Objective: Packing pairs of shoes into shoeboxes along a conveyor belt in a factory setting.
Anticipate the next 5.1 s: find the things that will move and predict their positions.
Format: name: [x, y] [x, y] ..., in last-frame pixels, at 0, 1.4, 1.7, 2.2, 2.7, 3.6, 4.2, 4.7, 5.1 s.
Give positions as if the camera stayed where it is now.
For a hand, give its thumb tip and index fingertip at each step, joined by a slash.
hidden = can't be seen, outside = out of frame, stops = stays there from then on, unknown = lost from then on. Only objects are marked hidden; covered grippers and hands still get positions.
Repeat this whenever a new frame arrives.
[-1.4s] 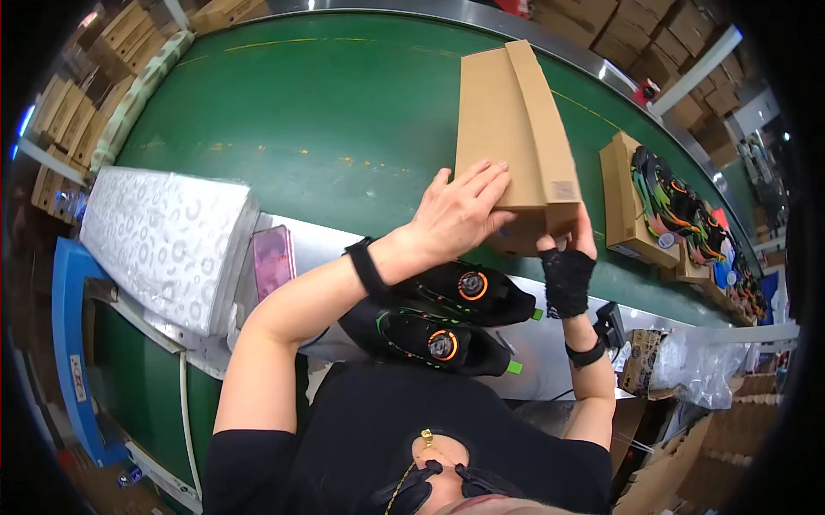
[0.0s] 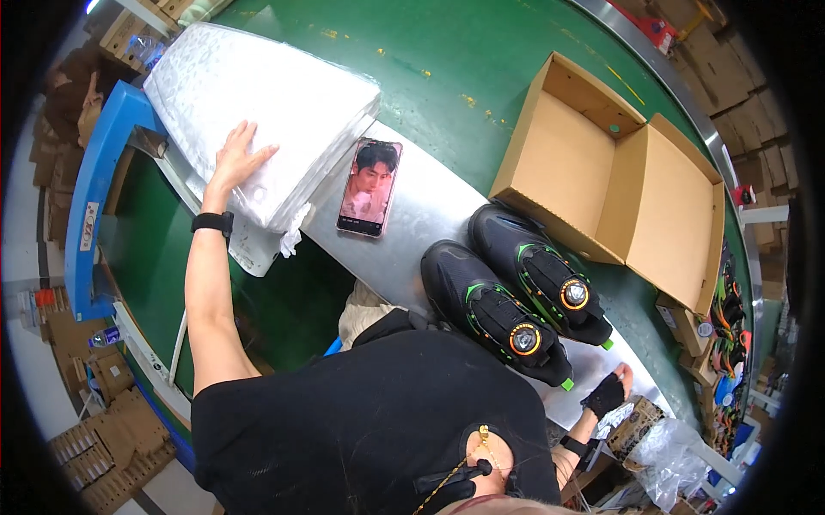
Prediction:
brown cardboard shoebox: [612, 187] [612, 187] [612, 187] [612, 187] [612, 187] [612, 187] [612, 187] [570, 152] [597, 149]
black and green sneaker: [494, 313] [494, 313] [494, 313] [483, 305] [636, 135] hidden hidden hidden hidden
black and green sneaker: [539, 273] [539, 273] [539, 273] [539, 273] [539, 273] [539, 273] [558, 288] [535, 104] [562, 134]
white patterned tissue sheet: [251, 122] [628, 203] [656, 200] [631, 173] [563, 130] [668, 177] [703, 210] stops
left hand: [267, 140]/[252, 126] [527, 120]/[541, 83] [466, 88]/[448, 110] [509, 123]/[510, 132] [450, 87]/[450, 90] [592, 198]/[595, 175] [540, 298]/[573, 250] [554, 58]/[555, 75] [566, 110]/[555, 113]
right hand: [622, 366]/[625, 366] [733, 304]/[730, 301] [721, 337]/[722, 338] [524, 359]/[538, 349] [675, 191]/[657, 206] [646, 306]/[646, 308] [668, 314]/[645, 293] [649, 217]/[632, 211] [632, 226]/[645, 220]

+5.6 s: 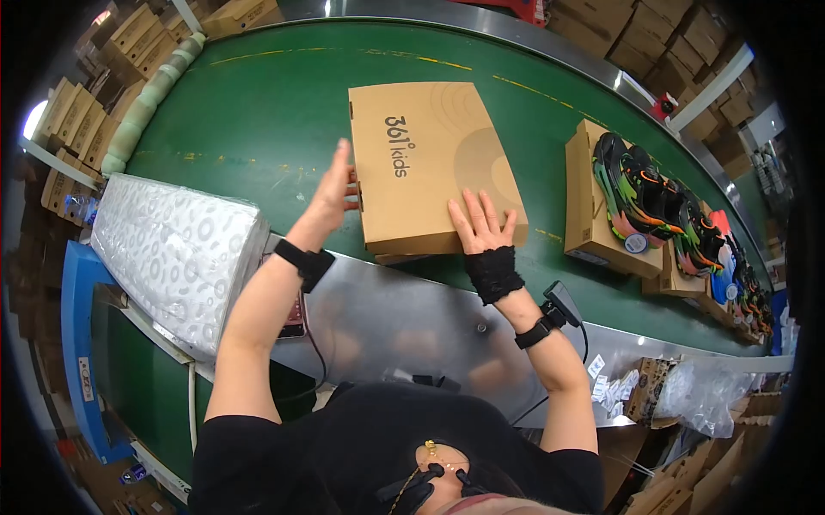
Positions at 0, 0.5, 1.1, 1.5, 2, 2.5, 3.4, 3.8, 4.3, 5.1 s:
brown cardboard shoebox: [432, 167] [442, 168] [159, 205] [125, 373] [132, 450] [132, 450] hidden hidden hidden hidden
brown cardboard shoebox: [599, 219] [599, 219] [599, 219] [599, 219] [599, 219] [604, 192] [569, 219] [566, 228] [536, 224] [541, 225]
black and green sneaker: [627, 200] [627, 200] [629, 199] [617, 197] [465, 351] [454, 385] stops
black and green sneaker: [650, 180] [650, 180] [659, 195] [651, 192] [506, 293] [460, 318] [473, 333] stops
small white desiccant packet: hidden hidden hidden hidden hidden hidden hidden [591, 348] [485, 214] [485, 214]
left hand: [352, 152]/[367, 170] [372, 163]/[390, 174] [127, 286]/[140, 265] [119, 332]/[139, 328] [411, 255]/[415, 236] [549, 346]/[544, 336] [460, 274]/[449, 269] [379, 246]/[383, 238] [216, 274]/[192, 256] [201, 282]/[195, 280]
right hand: [474, 228]/[455, 203] [480, 236]/[467, 215] [630, 220]/[648, 209] [618, 223]/[633, 215] [531, 385]/[555, 369] [597, 263]/[601, 237] [614, 351]/[618, 350] [589, 332]/[599, 323] [504, 290]/[488, 269] [510, 283]/[487, 265]

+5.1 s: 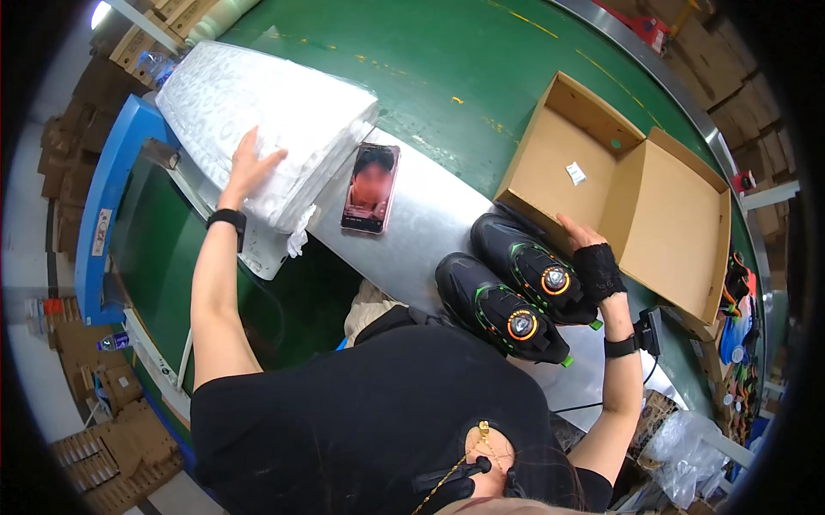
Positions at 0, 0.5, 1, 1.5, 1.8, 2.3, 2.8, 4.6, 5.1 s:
brown cardboard shoebox: [619, 200] [617, 190] [624, 223] [624, 223] [624, 223] [624, 223] [624, 223] [624, 223] [593, 142]
black and green sneaker: [500, 309] [500, 309] [500, 309] [500, 309] [500, 309] [498, 302] [568, 146] hidden hidden
black and green sneaker: [532, 268] [532, 268] [532, 268] [532, 268] [532, 268] [532, 268] [532, 268] [525, 166] [545, 135]
white patterned tissue sheet: [264, 126] [239, 122] [576, 79] [630, 161] [621, 167] [623, 173] [647, 159] [638, 152] [638, 152]
left hand: [274, 146]/[266, 144] [164, 72]/[172, 74] [736, 143]/[714, 94] [520, 141]/[519, 112] [478, 88]/[464, 104] [497, 120]/[495, 126] [494, 65]/[495, 69] [508, 157]/[520, 147] [556, 145]/[550, 143]
right hand: [577, 241]/[563, 215] [579, 239]/[565, 214] [666, 187]/[667, 151] [753, 301]/[760, 320] [745, 336]/[758, 372] [531, 349]/[537, 348] [578, 156]/[578, 171] [658, 256]/[663, 238] [613, 213]/[609, 210]

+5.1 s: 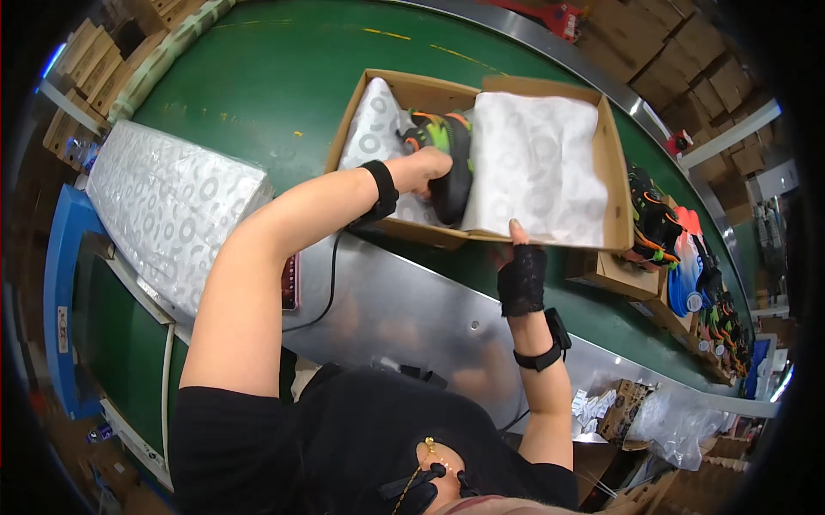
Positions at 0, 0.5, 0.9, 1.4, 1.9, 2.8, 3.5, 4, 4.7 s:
brown cardboard shoebox: [474, 165] [430, 149] [438, 160] [306, 139] [115, 329] [82, 324] stops
brown cardboard shoebox: [619, 272] [619, 272] [619, 272] [619, 272] [619, 272] [619, 272] [568, 206] [563, 228] [558, 225]
black and green sneaker: [642, 232] [642, 232] [642, 232] [642, 232] [615, 208] [451, 376] [447, 369] stops
black and green sneaker: [659, 216] [659, 216] [659, 216] [659, 216] [645, 197] [441, 323] [454, 354] stops
left hand: [451, 171]/[447, 169] [390, 159]/[395, 179] [399, 163]/[406, 178] [232, 215]/[217, 194] [118, 263]/[142, 261] [537, 337]/[534, 318] [540, 291]/[545, 248] [479, 285]/[472, 276] [202, 230]/[192, 219]
right hand: [513, 228]/[513, 224] [508, 221]/[486, 185] [524, 229]/[497, 189] [562, 250]/[555, 230] [649, 220]/[654, 232] [516, 374]/[515, 363] [599, 283]/[624, 253] [610, 369]/[621, 368] [608, 380]/[615, 378]

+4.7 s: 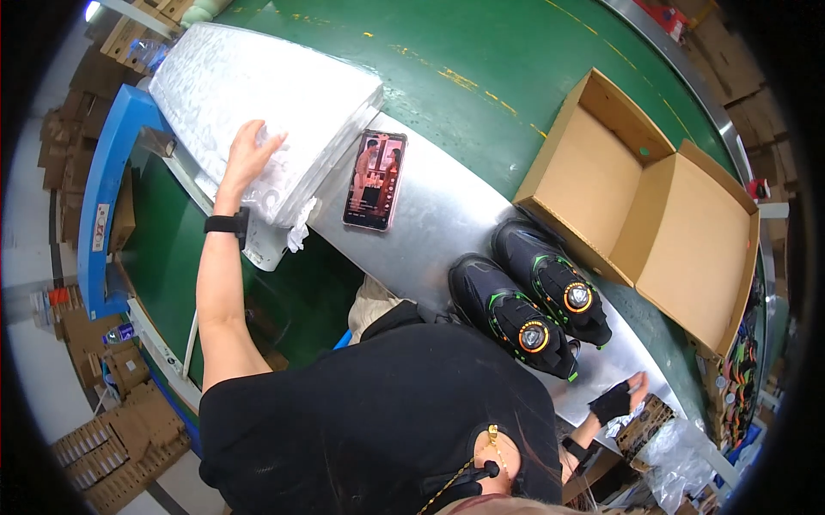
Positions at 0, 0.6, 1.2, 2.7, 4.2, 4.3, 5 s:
black and green sneaker: [512, 317] [512, 317] [512, 317] [512, 317] [576, 139] [564, 132] hidden
white patterned tissue sheet: [264, 116] [265, 120] [513, 158] [635, 150] [690, 188] [689, 183] [639, 160]
white patterned tissue sheet: hidden hidden hidden [286, 74] [558, 54] stops
left hand: [276, 131]/[266, 119] [218, 107]/[220, 107] unknown
right hand: [640, 375]/[646, 375] [595, 260]/[606, 230] [546, 273]/[546, 184] [759, 343]/[745, 350] [581, 153]/[582, 156] [568, 147]/[570, 148] [643, 269]/[661, 261]

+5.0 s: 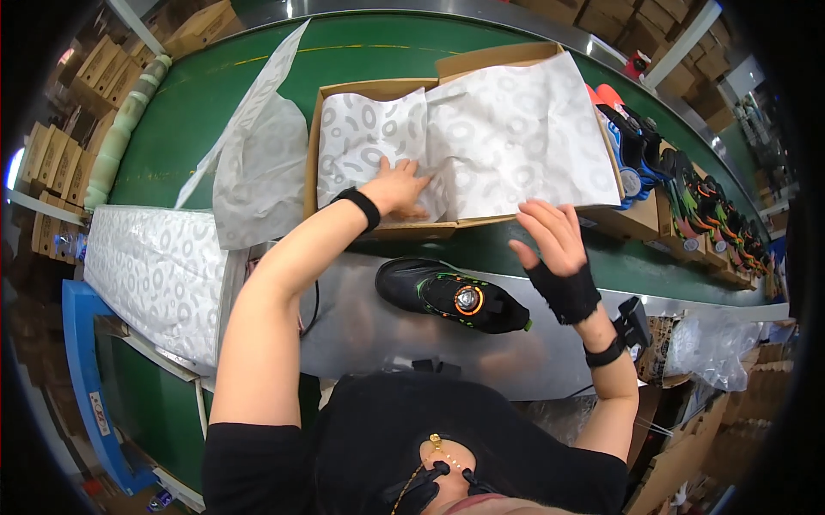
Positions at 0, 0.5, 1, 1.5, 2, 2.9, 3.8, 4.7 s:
brown cardboard shoebox: [445, 154] [456, 169] [516, 181] [528, 170] [455, 168] [133, 234] [126, 413] hidden
black and green sneaker: [452, 295] [468, 296] [442, 188] [480, 174] hidden hidden hidden hidden
white patterned tissue sheet: [464, 144] [560, 171] [560, 171] [560, 171] hidden hidden hidden hidden
white patterned tissue sheet: [258, 154] [258, 154] [258, 154] [258, 154] [258, 154] [258, 154] [287, 114] [371, 145]
pair of orange and blue sneakers: [625, 144] [625, 144] [625, 144] [625, 144] [625, 144] [599, 137] [466, 318] [476, 323]
brown cardboard shoebox: [625, 212] [625, 212] [625, 212] [625, 212] [625, 212] [625, 212] [625, 212] [551, 166]
left hand: [418, 214]/[420, 182] [459, 316]/[463, 264] [418, 199]/[424, 194] [465, 164]/[464, 174] [394, 162]/[390, 176] [107, 317]/[113, 286] [334, 176]/[304, 146] [454, 177]/[446, 179]
right hand: [519, 238]/[528, 221] [536, 198]/[532, 198] [578, 245]/[582, 235] [543, 238]/[582, 203] [454, 236]/[446, 213] [627, 143]/[639, 136] [521, 344]/[519, 336] [626, 231]/[639, 208]

